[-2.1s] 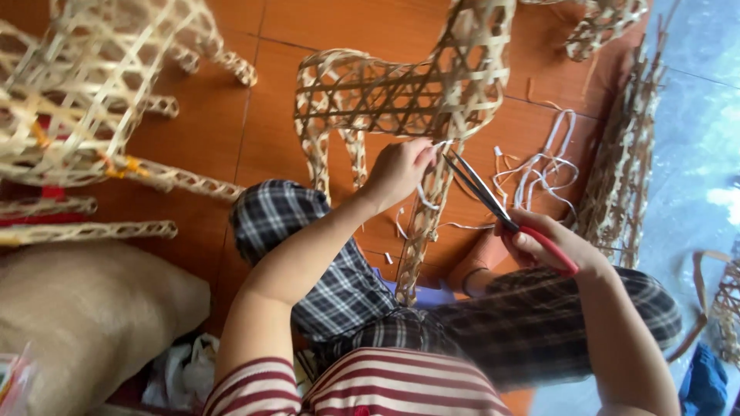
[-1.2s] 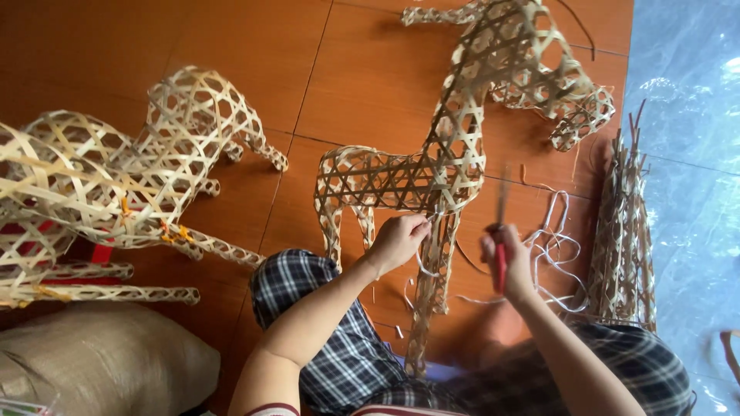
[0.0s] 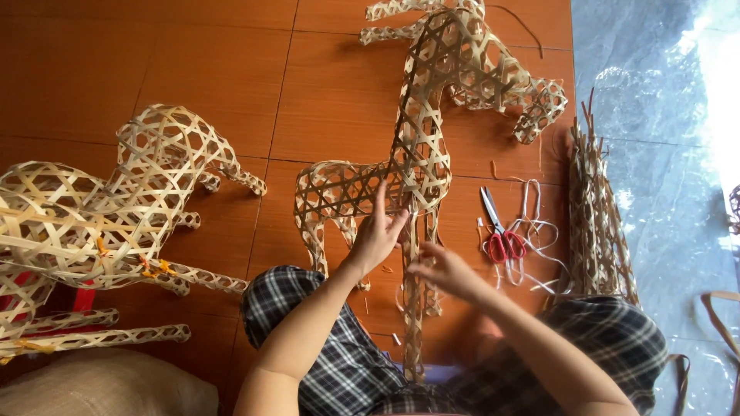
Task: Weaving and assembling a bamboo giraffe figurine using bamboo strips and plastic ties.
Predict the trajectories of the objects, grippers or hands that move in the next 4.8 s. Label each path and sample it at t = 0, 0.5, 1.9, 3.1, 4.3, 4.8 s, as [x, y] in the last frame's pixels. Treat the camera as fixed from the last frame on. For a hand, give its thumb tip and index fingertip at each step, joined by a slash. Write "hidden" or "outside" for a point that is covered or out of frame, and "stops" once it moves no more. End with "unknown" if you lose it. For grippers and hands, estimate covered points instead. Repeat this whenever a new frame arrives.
woven bamboo giraffe figurine: [419, 164] [405, 152] [413, 128] [415, 128] [436, 151] [438, 166]
white plastic tie: [412, 225] [413, 266] [430, 280] [445, 263] [443, 286] [467, 300]
left hand: [408, 213]/[385, 179] [395, 190]/[384, 183] [416, 169]/[409, 151] [416, 166]/[426, 164] [424, 185]/[425, 177] [416, 190]/[414, 191]
right hand: [419, 259]/[419, 249] [418, 258]/[424, 240] [422, 219]/[426, 215] [442, 177]/[445, 177] [454, 185]/[447, 196] [458, 194]/[441, 195]

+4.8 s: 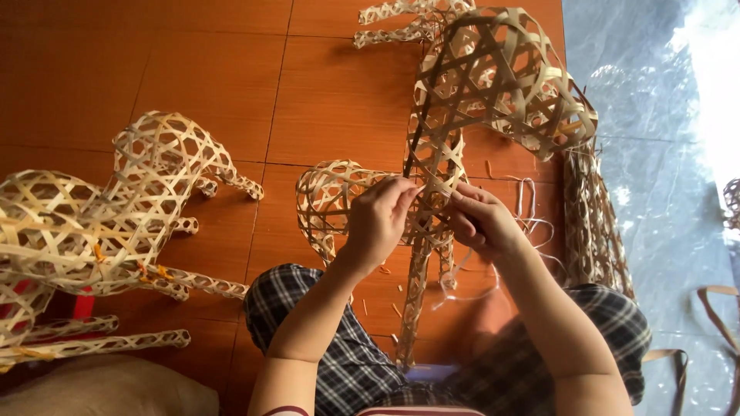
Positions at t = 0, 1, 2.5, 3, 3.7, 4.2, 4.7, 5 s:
woven bamboo giraffe figurine: [436, 164] [440, 164] [452, 169] stops
white plastic tie: [468, 296] [445, 271] [433, 273] [425, 281] [462, 255] [515, 244] [508, 249] [522, 261]
left hand: [415, 188]/[413, 189] [439, 200]/[437, 196] [435, 205]/[426, 205] [445, 216]/[439, 220] [454, 215]/[452, 207] [450, 217]/[452, 210] [447, 204]/[451, 180] [440, 207]/[444, 179]
right hand: [456, 192]/[440, 193] [448, 225]/[454, 182] [468, 197]/[472, 199] [468, 203]/[467, 206] [453, 223]/[457, 210] [459, 217]/[451, 207] [446, 216]/[448, 208] [450, 213]/[448, 204]

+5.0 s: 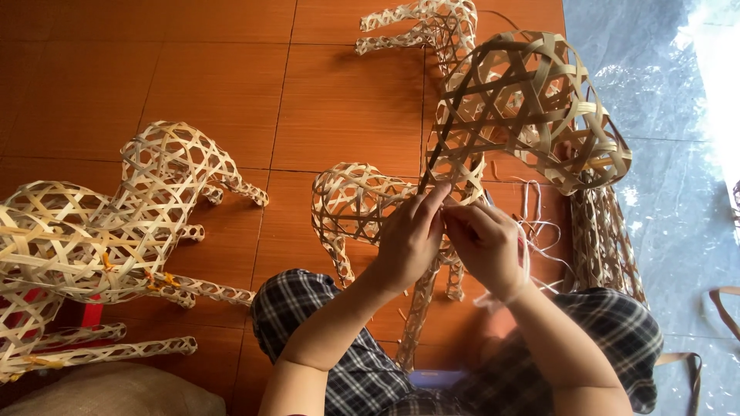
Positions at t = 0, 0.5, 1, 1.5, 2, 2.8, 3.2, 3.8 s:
woven bamboo giraffe figurine: [453, 171] [452, 170] [457, 172] [460, 171] [416, 143] [405, 124] [415, 125] [420, 121]
red-handled scissors: [517, 244] [517, 244] [517, 244] [517, 244] [517, 244] [501, 238] [488, 221] [339, 209]
white plastic tie: [524, 266] [541, 282] [508, 289] [456, 299] [425, 257] [401, 245] [400, 255] [409, 252]
left hand: [440, 211]/[442, 183] [434, 210]/[433, 205] [433, 209]/[430, 222] [440, 213]/[440, 218] [399, 177]/[397, 178] [374, 164]/[376, 169] [388, 166]/[394, 168] [405, 170]/[414, 169]
right hand: [450, 218]/[448, 208] [454, 214]/[443, 204] [449, 227]/[450, 226] [399, 331]/[396, 304] [410, 258]/[389, 226] [495, 247]/[505, 242] [515, 209]/[505, 213] [430, 204]/[423, 212]

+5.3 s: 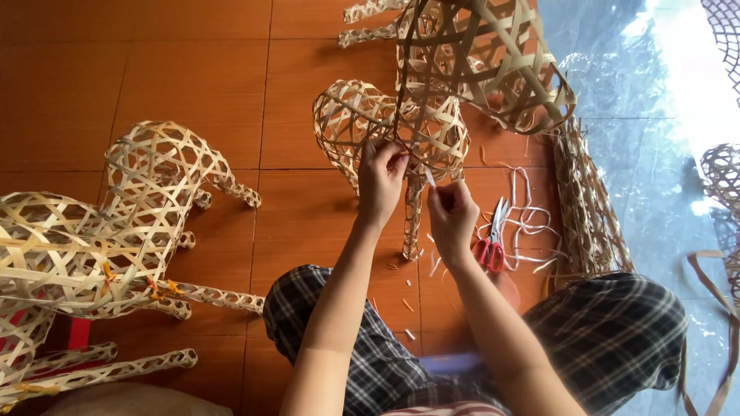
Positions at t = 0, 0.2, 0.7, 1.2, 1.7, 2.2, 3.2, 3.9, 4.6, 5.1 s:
woven bamboo giraffe figurine: [430, 113] [430, 112] [437, 120] [443, 121] [444, 159] stops
white plastic tie: [432, 185] [431, 213] [438, 234] [440, 241] [456, 283] [471, 286] [437, 253] [446, 256] [439, 258] [439, 259]
left hand: [407, 156]/[400, 149] [406, 157]/[401, 152] [415, 164]/[427, 160] [420, 167]/[427, 167] [423, 183]/[420, 181] [420, 184]/[418, 189] [447, 208]/[443, 205] [440, 217]/[436, 215] [438, 201]/[435, 200] [425, 211]/[414, 217]
right hand: [430, 189]/[437, 198] [431, 173]/[434, 173] [431, 168]/[426, 166] [437, 173]/[430, 179] [454, 200]/[446, 199] [451, 197]/[457, 194] [449, 210]/[446, 210] [444, 220]/[444, 215] [452, 211]/[448, 200] [456, 203]/[461, 200]

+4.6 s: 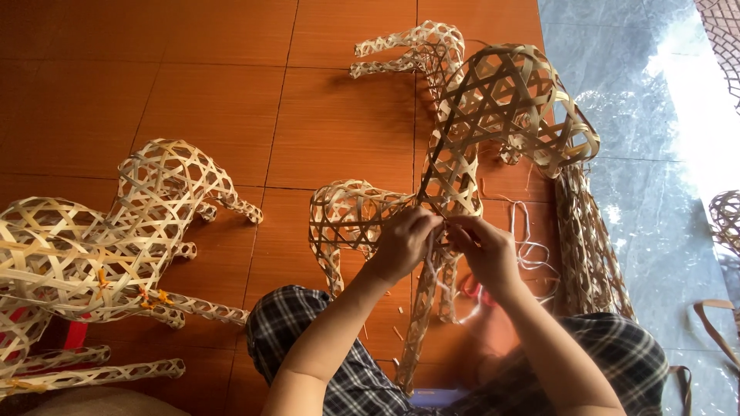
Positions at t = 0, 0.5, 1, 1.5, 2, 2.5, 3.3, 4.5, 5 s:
woven bamboo giraffe figurine: [451, 179] [451, 181] [445, 181] [434, 178] [436, 179] [432, 188] [435, 183] [427, 148] [416, 153]
red-handled scissors: [476, 287] [476, 287] [476, 287] [476, 287] [476, 287] [476, 287] [476, 287] [476, 287] [491, 264]
white plastic tie: [437, 277] [435, 279] [430, 263] [419, 218] [430, 228] [476, 306] [462, 304] [455, 215] [455, 215]
left hand: [440, 222]/[437, 221] [426, 231]/[415, 236] [420, 224]/[428, 240] [425, 220]/[413, 217] [427, 221]/[425, 217] [427, 215]/[429, 214] [427, 222]/[426, 216] [423, 243]/[417, 214] [411, 240]/[403, 235]
right hand: [452, 233]/[449, 222] [456, 226]/[461, 223] [439, 230]/[434, 221] [418, 230]/[428, 218] [449, 222]/[445, 204] [432, 230]/[430, 217] [437, 220]/[430, 214] [483, 210]/[474, 217] [476, 273]/[482, 272]

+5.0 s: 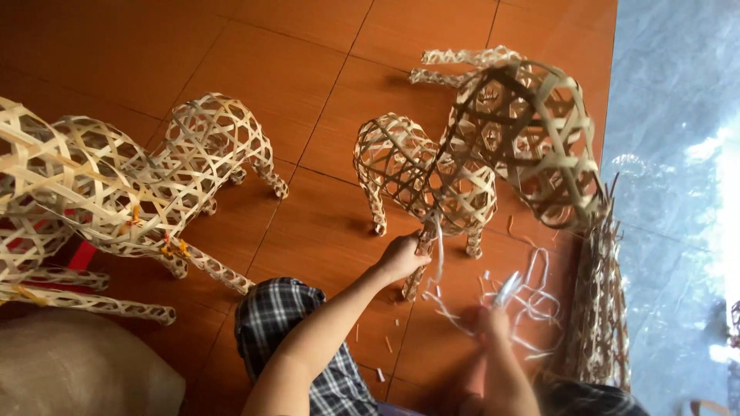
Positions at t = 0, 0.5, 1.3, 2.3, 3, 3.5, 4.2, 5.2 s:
woven bamboo giraffe figurine: [459, 176] [459, 183] [472, 177] [487, 190] [498, 195] [499, 195] [497, 198] [505, 197]
red-handled scissors: [498, 305] [503, 306] [456, 276] [466, 266] [474, 265] [480, 260] [482, 281] [401, 337]
white plastic tie: [439, 254] [443, 257] [427, 295] [431, 300] [433, 303] [437, 307] [439, 315] [446, 259]
left hand: [429, 259]/[423, 252] [434, 223]/[424, 234] [436, 224]/[437, 228] [440, 243]/[449, 243] [445, 241]/[454, 240] [448, 244]/[457, 238] [452, 253]/[450, 260] [455, 251]/[455, 252]
right hand: [479, 309]/[485, 309] [505, 291]/[504, 294] [455, 289]/[444, 289] [461, 279]/[448, 265] [470, 280]/[461, 272] [473, 276]/[466, 265] [486, 304]/[464, 289] [435, 276]/[449, 255]

